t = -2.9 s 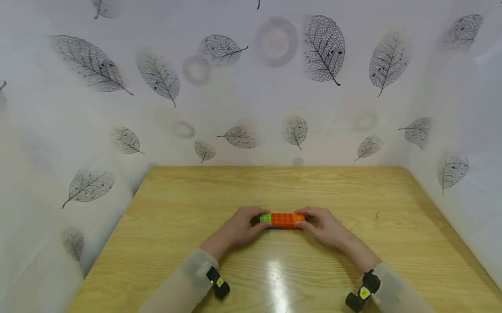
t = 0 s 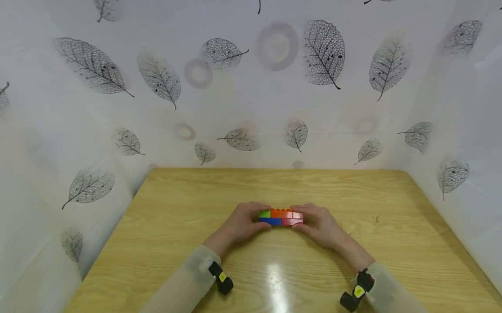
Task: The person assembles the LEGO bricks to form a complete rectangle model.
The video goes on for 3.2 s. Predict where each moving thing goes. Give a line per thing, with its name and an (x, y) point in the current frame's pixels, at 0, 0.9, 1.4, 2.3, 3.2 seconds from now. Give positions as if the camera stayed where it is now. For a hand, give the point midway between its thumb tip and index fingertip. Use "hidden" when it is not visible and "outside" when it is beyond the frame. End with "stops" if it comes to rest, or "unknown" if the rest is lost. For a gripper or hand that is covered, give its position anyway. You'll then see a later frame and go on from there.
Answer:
left hand: (272, 218) (272, 214) (272, 213) (272, 212) (268, 203)
right hand: (291, 218) (291, 215) (290, 215) (291, 213) (294, 206)

